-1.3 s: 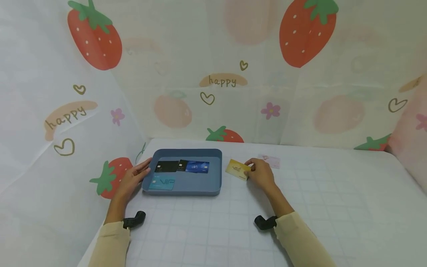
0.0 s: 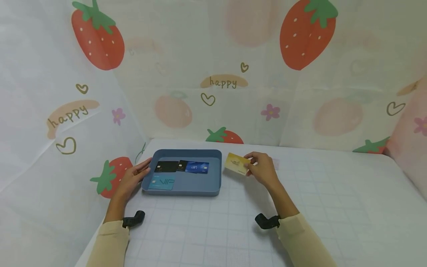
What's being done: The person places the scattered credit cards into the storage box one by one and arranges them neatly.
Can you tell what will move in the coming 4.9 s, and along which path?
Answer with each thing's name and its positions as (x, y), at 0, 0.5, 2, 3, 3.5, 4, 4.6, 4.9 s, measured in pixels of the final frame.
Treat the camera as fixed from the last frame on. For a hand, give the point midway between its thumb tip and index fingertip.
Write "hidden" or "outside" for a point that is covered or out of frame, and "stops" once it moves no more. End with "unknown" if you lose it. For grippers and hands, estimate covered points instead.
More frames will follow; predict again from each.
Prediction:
yellow credit card: (237, 164) (233, 161) (203, 172) (193, 180) (187, 181) (184, 182) stops
right hand: (239, 159) (235, 157) (208, 166) (195, 172) (192, 174) stops

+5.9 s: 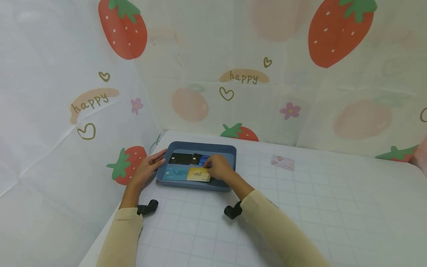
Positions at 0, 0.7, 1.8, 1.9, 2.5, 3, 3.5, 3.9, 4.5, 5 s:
right hand: (205, 167) (204, 167) (231, 158) (235, 157) (254, 151) (266, 149) (277, 151) (280, 157) (281, 160) (281, 162)

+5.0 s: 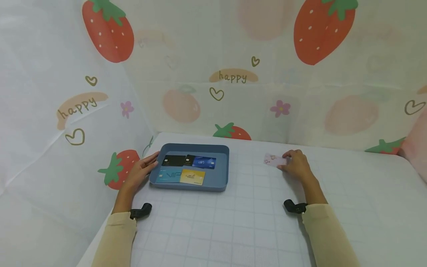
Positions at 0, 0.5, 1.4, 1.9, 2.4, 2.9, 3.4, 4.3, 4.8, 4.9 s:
pale pink credit card: (276, 160) (277, 160) (280, 161) (278, 158) (267, 155) (256, 158) (240, 163) (215, 170) (206, 175) (204, 175)
right hand: (274, 159) (275, 159) (280, 156) (279, 152) (269, 150) (257, 152) (244, 155) (220, 161) (211, 165) (209, 165)

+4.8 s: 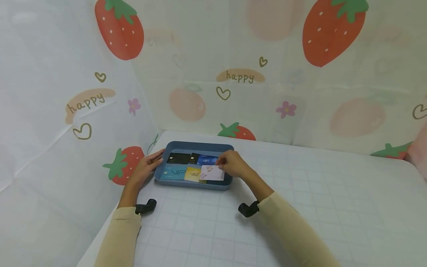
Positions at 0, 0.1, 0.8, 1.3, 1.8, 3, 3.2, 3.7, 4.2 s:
pale pink credit card: (212, 173) (210, 174) (206, 175) (206, 176) (206, 176) (204, 179) (204, 178) (205, 178) (207, 176)
right hand: (215, 164) (214, 164) (210, 167) (210, 168) (210, 169) (209, 173) (209, 174) (210, 174) (212, 172)

